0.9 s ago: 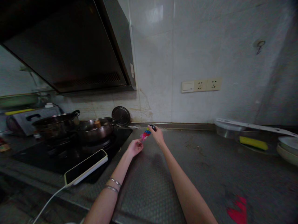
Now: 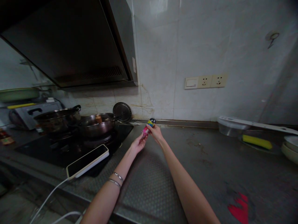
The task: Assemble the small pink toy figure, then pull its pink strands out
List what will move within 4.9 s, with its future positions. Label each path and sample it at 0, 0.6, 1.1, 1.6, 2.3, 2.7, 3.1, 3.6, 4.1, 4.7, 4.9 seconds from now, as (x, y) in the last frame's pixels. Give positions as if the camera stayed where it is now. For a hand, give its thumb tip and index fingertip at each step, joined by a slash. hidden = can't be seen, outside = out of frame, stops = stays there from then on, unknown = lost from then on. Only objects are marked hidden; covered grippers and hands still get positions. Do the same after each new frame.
bunch of pink and red elastic bands: (146, 130) (146, 129) (147, 145) stops
left hand: (143, 134)/(146, 133) (143, 133)/(144, 133) (143, 134)/(143, 136) (145, 137)/(145, 135) (145, 133)/(146, 131) (143, 133)/(145, 131) (143, 131)/(144, 133) (143, 133)/(143, 133) (144, 135)/(144, 136) (145, 140)/(145, 138) (144, 139)/(145, 137)

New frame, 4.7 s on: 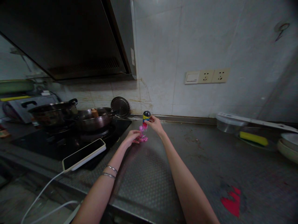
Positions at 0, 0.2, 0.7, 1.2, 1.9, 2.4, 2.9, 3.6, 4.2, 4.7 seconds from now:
clear tube of colorful elastic bands: (146, 119) (147, 119) (149, 120) (149, 124) (143, 126) (140, 127) (140, 127) (144, 126) (142, 126) (137, 126)
left hand: (142, 135)/(142, 133) (142, 134)/(143, 132) (143, 131)/(144, 131) (141, 132)/(142, 131) (142, 127)/(144, 129) (140, 126)/(142, 128) (140, 127)/(143, 129) (145, 128)/(147, 129) (143, 128)/(145, 129) (138, 128)/(140, 128)
right hand: (145, 121)/(146, 117) (145, 121)/(147, 116) (150, 119)/(150, 118) (151, 120)/(150, 121) (145, 122)/(145, 122) (148, 136)/(145, 134) (144, 142)/(146, 130) (144, 141)/(148, 130) (143, 142)/(142, 132) (142, 146)/(143, 132)

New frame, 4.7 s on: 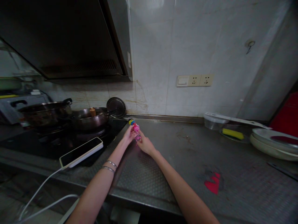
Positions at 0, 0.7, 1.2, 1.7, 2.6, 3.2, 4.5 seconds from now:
clear tube of colorful elastic bands: (134, 125) (141, 124) (138, 123) (139, 124) (140, 125) (138, 125) (137, 125)
bunch of pink and red elastic bands: (138, 138) (139, 139) (139, 140) (140, 144) stops
left hand: (134, 126)/(136, 127) (143, 127)/(143, 128) (139, 126)/(141, 127) unknown
right hand: (138, 143)/(139, 130) (138, 137)/(142, 127) (140, 137)/(141, 128) (142, 135)/(140, 135) (139, 138)/(142, 128) (138, 138)/(140, 129) (142, 136)/(143, 137)

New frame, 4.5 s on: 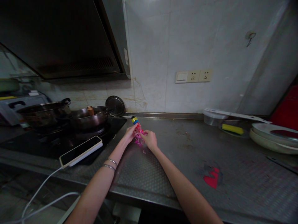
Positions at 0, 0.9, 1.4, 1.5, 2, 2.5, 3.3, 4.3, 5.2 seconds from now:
clear tube of colorful elastic bands: (136, 123) (142, 123) (141, 123) (140, 123) (137, 124) (137, 124) (141, 123) (139, 122) (137, 121)
left hand: (138, 125)/(139, 126) (144, 126)/(144, 126) (142, 126)/(143, 126) (141, 125)/(142, 126) (139, 124)/(140, 125) (138, 124)/(140, 125) (142, 125)/(143, 126) (140, 124)/(140, 124) (139, 125)/(137, 120)
right hand: (140, 134)/(142, 135) (140, 137)/(144, 125) (139, 136)/(143, 126) (139, 136)/(142, 126) (141, 134)/(138, 132) (139, 137)/(141, 129) unknown

